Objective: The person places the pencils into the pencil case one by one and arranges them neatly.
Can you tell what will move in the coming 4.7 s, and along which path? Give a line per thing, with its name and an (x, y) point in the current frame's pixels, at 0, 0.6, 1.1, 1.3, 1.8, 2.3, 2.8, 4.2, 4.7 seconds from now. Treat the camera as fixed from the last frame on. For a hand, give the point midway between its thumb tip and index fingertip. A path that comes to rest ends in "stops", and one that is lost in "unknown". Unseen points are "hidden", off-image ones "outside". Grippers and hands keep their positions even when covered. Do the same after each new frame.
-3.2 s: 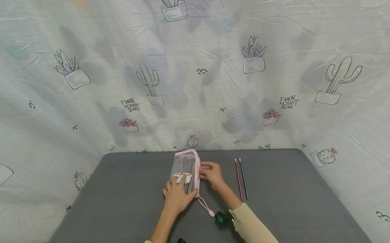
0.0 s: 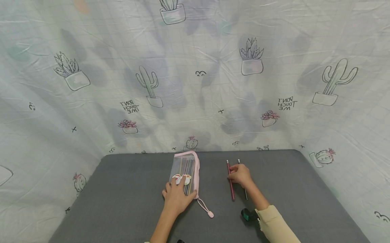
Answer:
red pencil: (230, 180) (228, 180) (223, 179) (219, 178) (213, 177) (208, 176) (203, 175) (197, 174) (195, 175)
right hand: (228, 175) (226, 173) (221, 173) (218, 172) (210, 171) (206, 170) (201, 168) (193, 169) (192, 169)

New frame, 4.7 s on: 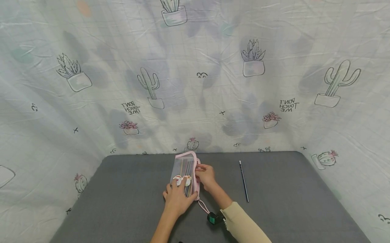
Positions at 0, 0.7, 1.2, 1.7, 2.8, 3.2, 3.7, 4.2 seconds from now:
right hand: (193, 170) (203, 169) (214, 169) (225, 169) (244, 172) (242, 177) stops

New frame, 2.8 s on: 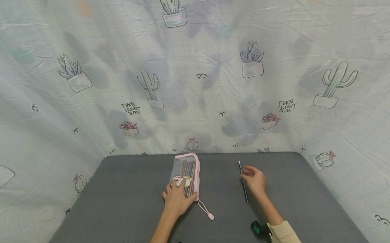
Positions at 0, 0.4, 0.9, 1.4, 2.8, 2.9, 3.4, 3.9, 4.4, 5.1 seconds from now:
dark blue pencil: (243, 182) (243, 182) (242, 182) (240, 182) (220, 180) (218, 180) (212, 179) (206, 179) (202, 180) (199, 176)
right hand: (243, 172) (241, 177) (241, 177) (239, 176) (218, 174) (217, 174) (210, 173) (203, 173) (198, 173) (195, 167)

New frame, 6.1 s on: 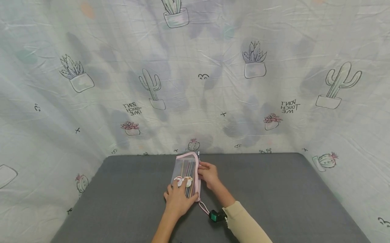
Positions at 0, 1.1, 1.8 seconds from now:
dark blue pencil: (199, 175) (191, 178) (190, 177)
right hand: (196, 168) (199, 169) (214, 166)

